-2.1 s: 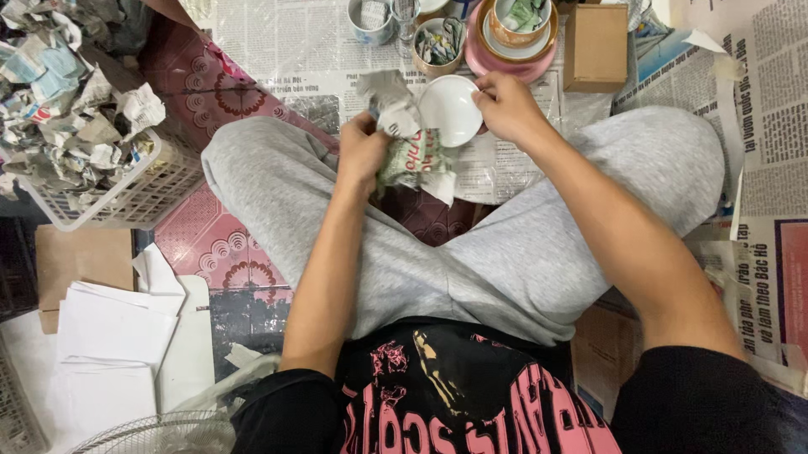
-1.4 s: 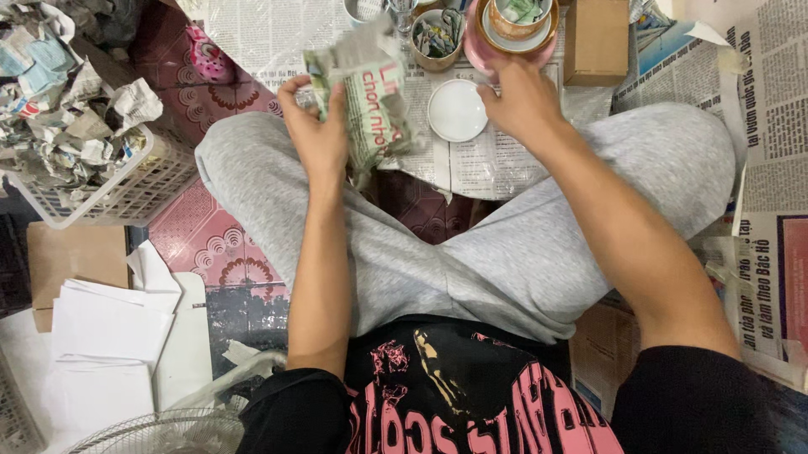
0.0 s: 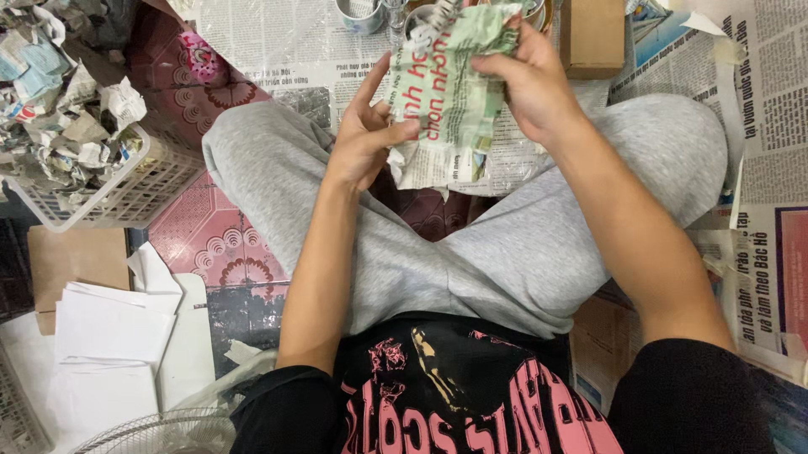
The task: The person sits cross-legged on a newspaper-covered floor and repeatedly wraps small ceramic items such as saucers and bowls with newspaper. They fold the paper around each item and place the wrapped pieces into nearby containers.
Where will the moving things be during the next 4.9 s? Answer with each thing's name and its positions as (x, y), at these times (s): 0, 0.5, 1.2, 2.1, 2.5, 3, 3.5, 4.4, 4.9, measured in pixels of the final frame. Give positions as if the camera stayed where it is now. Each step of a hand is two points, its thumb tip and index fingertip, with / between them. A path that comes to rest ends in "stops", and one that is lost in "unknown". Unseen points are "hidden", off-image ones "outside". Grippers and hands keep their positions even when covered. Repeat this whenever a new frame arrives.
green newspaper piece with red lettering: (449, 82) (432, 91) (439, 115) (464, 122) (453, 156) (419, 108) (419, 102) (423, 121) (430, 105)
left hand: (415, 127)/(390, 60) (407, 118)/(377, 70) (402, 125)/(406, 108) (393, 170)/(412, 143) (441, 177)/(460, 158) (422, 134)/(414, 72) (422, 135)/(419, 78) (426, 132)/(428, 108) (412, 111)/(403, 98)
right hand: (474, 63)/(473, 25) (451, 122)/(441, 71) (465, 100)/(460, 84) (487, 76)/(479, 72) (469, 107)/(443, 99) (447, 113)/(437, 64) (433, 134)/(421, 108) (441, 129)/(436, 110) (442, 115)/(443, 80)

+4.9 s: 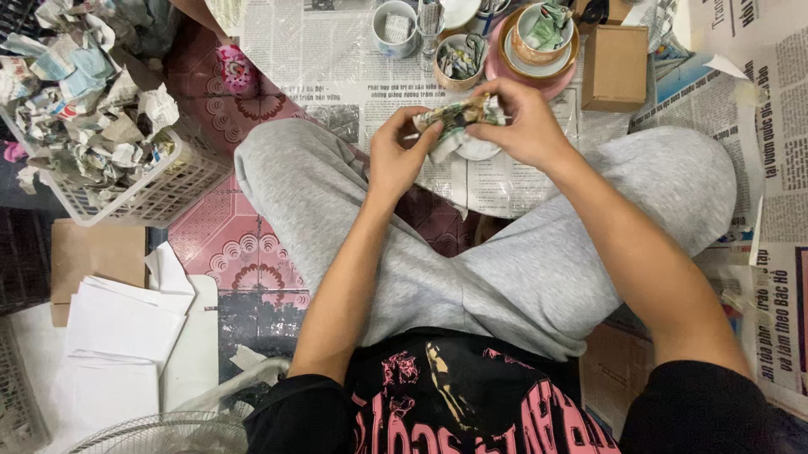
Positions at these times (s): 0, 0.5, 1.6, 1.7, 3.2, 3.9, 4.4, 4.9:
small white saucer: (477, 141) (477, 141) (477, 141) (477, 141) (483, 127) (470, 115) (477, 26) (461, 11)
green newspaper piece with red lettering: (457, 121) (451, 131) (454, 114) (456, 113) (535, 29) stops
left hand: (439, 125)/(430, 113) (435, 124)/(444, 124) (448, 128)/(454, 110) (449, 127)/(454, 110) (464, 141)/(460, 123) (447, 123)/(438, 97) (441, 41)/(436, 21) (434, 28)/outside
right hand: (468, 132)/(471, 98) (466, 140)/(459, 117) (459, 128)/(461, 100) (459, 126)/(461, 103) (536, 44)/(551, 19) (524, 46)/(542, 22) (514, 24)/(511, 3) unknown

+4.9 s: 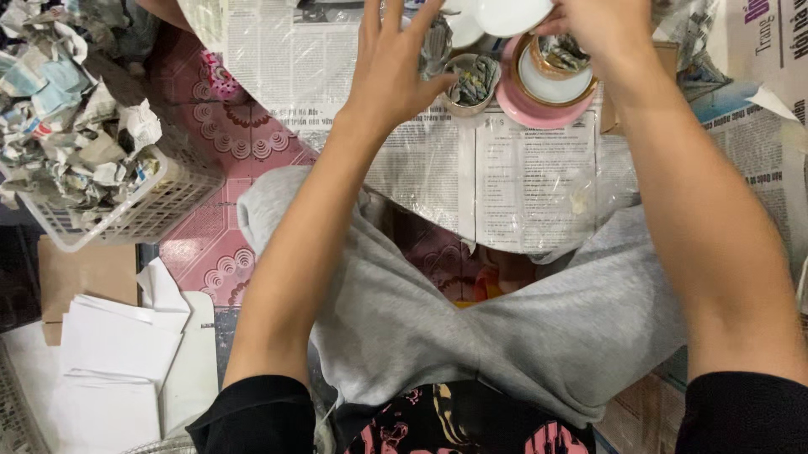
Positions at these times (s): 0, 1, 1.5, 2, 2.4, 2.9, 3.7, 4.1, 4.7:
small white saucer: (488, 61) (461, 20) (464, 31) (464, 31) (464, 31) (464, 31) hidden hidden hidden
newspaper-wrapped dish with blue lettering: hidden hidden hidden hidden (290, 15) (455, 132) (471, 171) (465, 181) (454, 164)
left hand: (450, 72)/outside (429, 46)/(409, 11) unknown

